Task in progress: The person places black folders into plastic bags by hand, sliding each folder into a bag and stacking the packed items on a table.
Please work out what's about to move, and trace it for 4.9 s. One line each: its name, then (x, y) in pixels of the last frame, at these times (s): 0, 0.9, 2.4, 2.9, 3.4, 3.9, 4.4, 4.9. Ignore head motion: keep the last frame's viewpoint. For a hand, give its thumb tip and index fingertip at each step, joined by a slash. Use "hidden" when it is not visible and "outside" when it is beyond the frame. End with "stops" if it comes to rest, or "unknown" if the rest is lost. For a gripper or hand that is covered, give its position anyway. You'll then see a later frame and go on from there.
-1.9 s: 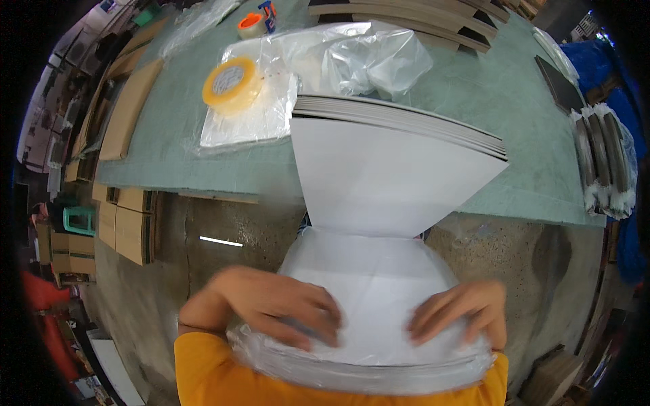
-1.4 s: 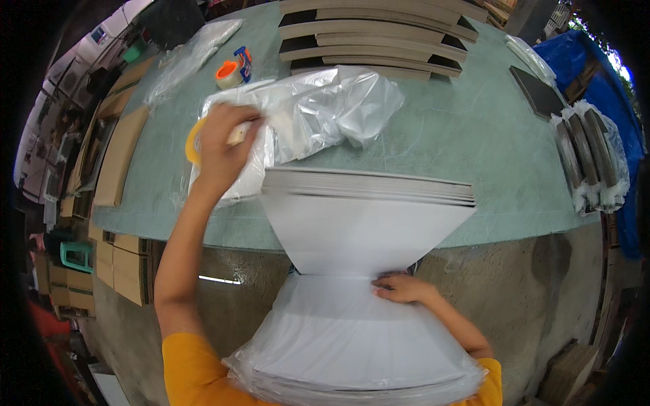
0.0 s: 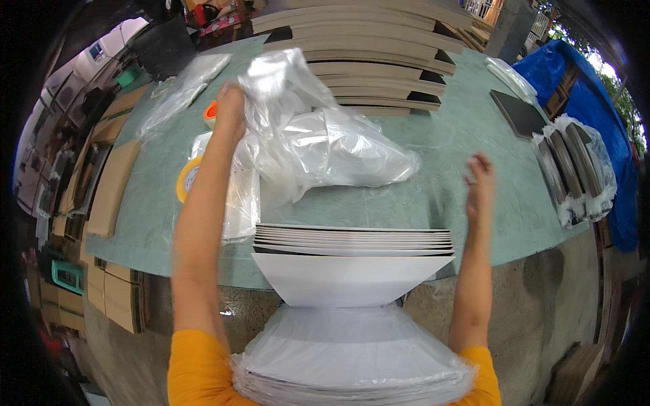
bunch of clear plastic bags: (284, 107) (283, 311) (316, 329) (336, 335) (306, 340) (362, 363) (339, 324) (316, 291)
black and white flat folder: (350, 278) (350, 278) (350, 278) (350, 278) (350, 278) (350, 278) (350, 278) (334, 297)
left hand: (255, 87)/(265, 85) (323, 344)/(321, 330) (200, 274)/(201, 263) (345, 323)/(340, 315) (358, 359)/(358, 343) (288, 362)/(303, 355) (280, 338)/(278, 329) (236, 280)/(247, 256)
right hand: (472, 162)/(474, 158) (335, 346)/(330, 322) (459, 291)/(444, 290) (388, 309)/(379, 319) (400, 368)/(404, 327) (418, 397)/(392, 391) (437, 288)/(438, 270) (453, 296)/(453, 271)

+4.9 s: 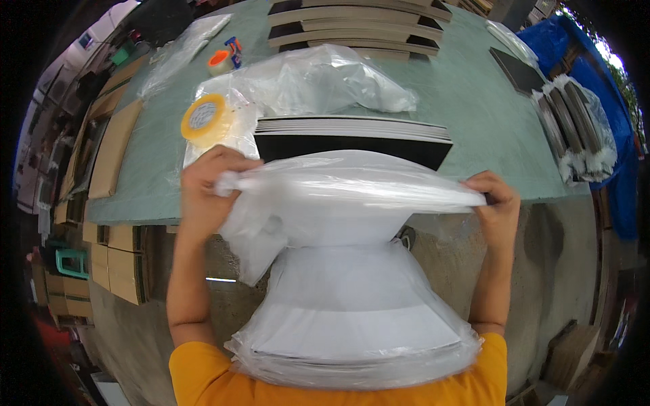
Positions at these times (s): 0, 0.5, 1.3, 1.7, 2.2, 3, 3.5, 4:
bunch of clear plastic bags: (325, 193) (260, 260) (319, 249) (341, 219) (339, 228) (325, 237) (316, 233) (320, 219)
black and white flat folder: (343, 201) (359, 294) (362, 308) stops
left hand: (241, 188)/(255, 153) (292, 250)/(291, 249) (382, 219)/(372, 175) (332, 189)/(319, 131) (373, 213)/(378, 181) (386, 249)/(374, 237) (369, 230)/(357, 215) (376, 267)/(376, 246)
right hand: (464, 207)/(462, 178) (394, 245)/(394, 242) (356, 247)/(353, 234) (401, 263)/(381, 213) (396, 213)/(398, 211) (407, 216)/(403, 220) (399, 193)/(397, 205) (424, 229)/(421, 204)

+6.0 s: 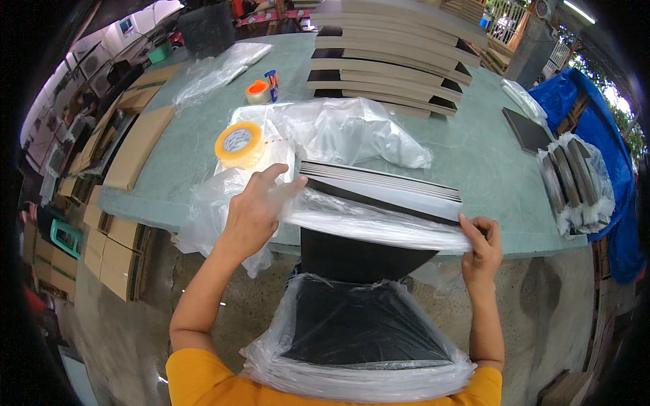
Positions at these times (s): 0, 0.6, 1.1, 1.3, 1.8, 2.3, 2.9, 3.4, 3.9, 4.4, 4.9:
bunch of clear plastic bags: (295, 218) (257, 272) (254, 276) (247, 281) (266, 268) (367, 248) (367, 259) (357, 259) (354, 257) (379, 272) (357, 227)
black and white flat folder: (366, 242) (367, 298) (359, 324) (356, 320) (357, 344) (375, 339) stops
left hand: (276, 208)/(304, 179) (303, 281)/(307, 280) (312, 301)/(301, 292) (306, 302)/(296, 290) (337, 315)/(338, 305) (368, 219)/(368, 197) (387, 249)/(389, 211) (338, 230)/(335, 225) (385, 264)/(377, 254) (386, 253)/(376, 235) (225, 183)/(226, 185)
right hand: (471, 246)/(465, 218) (397, 284)/(398, 279) (394, 306)/(389, 298) (398, 305)/(397, 299) (362, 335)/(351, 317) (396, 259)/(391, 248) (411, 242)/(408, 236) (424, 268)/(425, 269) (395, 257)/(394, 254) (411, 258)/(411, 263) (459, 248)/(457, 256)

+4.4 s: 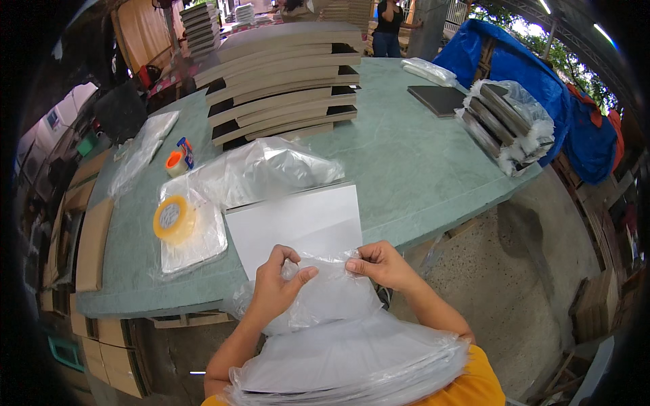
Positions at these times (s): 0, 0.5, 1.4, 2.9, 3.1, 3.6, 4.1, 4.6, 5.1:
bunch of clear plastic bags: (320, 292) (283, 261) (252, 274) (286, 278) (292, 266) (282, 281) (287, 280) (286, 243) (229, 303)
black and white flat folder: (298, 233) (298, 233) (298, 233) (298, 233) (298, 233) (298, 233) (298, 233) (299, 258) (327, 324)
left hand: (318, 274)/(304, 261) (167, 261)/(169, 262) (310, 265)/(301, 262) (271, 299)/(276, 290) (282, 331)/(284, 321) (261, 323)/(263, 309) (223, 278)/(219, 269) (218, 250)/(228, 215) (256, 326)/(262, 322)
right hand: (345, 269)/(349, 273) (385, 242)/(388, 249) (331, 236)/(338, 250) (395, 306)/(390, 311) (386, 254)/(383, 245) (376, 290)/(391, 266) (382, 233)/(368, 220) (381, 211)/(359, 189) (385, 305)/(376, 303)

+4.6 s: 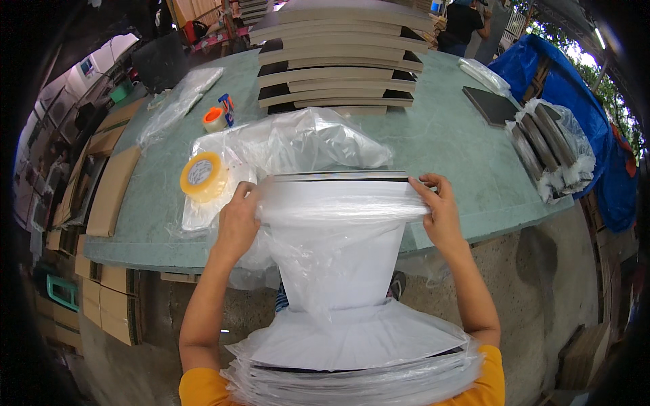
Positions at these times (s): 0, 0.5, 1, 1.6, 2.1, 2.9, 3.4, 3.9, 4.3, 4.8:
bunch of clear plastic bags: (325, 223) (247, 272) (247, 308) (258, 276) (260, 278) (260, 278) (257, 279) stops
black and white flat folder: (337, 242) (344, 312) (346, 328) (346, 347) (353, 342) stops
left hand: (249, 217)/(267, 181) (271, 302)/(277, 298) (268, 291)/(269, 280) (328, 334)/(334, 331) stops
right hand: (427, 209)/(412, 181) (404, 303)/(395, 300) (414, 275)/(401, 277) (353, 334)/(338, 321) (350, 316)/(346, 309) stops

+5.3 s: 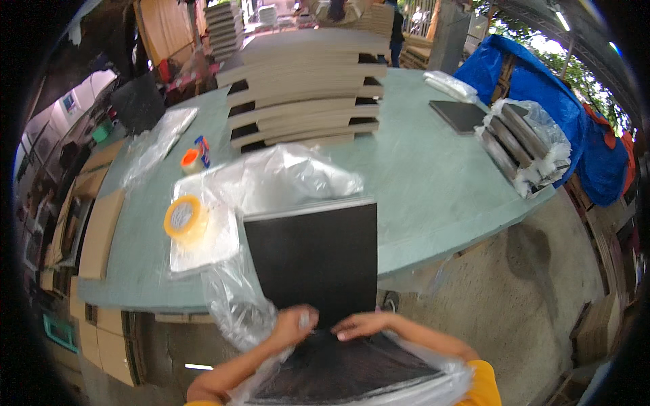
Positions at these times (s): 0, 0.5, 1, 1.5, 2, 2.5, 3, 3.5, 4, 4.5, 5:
bunch of clear plastic bags: (239, 304) (291, 304) (295, 289) (306, 287) (301, 286) (281, 255) (270, 255) (271, 276) (268, 260) (283, 274) (300, 251)
black and white flat folder: (317, 264) (317, 264) (317, 264) (317, 264) (317, 264) (317, 264) (317, 264) (317, 264) (317, 264) (317, 264) (308, 280)
left hand: (316, 317)/(316, 313) (281, 238)/(280, 247) (263, 248)/(276, 245) (318, 283)/(311, 283) (242, 256)/(244, 256) (218, 239)/(204, 227) (331, 280)/(330, 281) (289, 332)/(296, 323) (253, 290)/(257, 280) (253, 332)/(252, 322) (233, 256)/(246, 226)
right hand: (338, 337)/(329, 331) (347, 295)/(337, 260) (332, 304)/(334, 292) (375, 217)/(375, 219) (364, 257)/(373, 257) (376, 262)/(376, 265) (345, 298)/(343, 290) (381, 288)/(377, 275) (390, 334)/(381, 327) (373, 234)/(368, 220) (404, 235)/(385, 207)

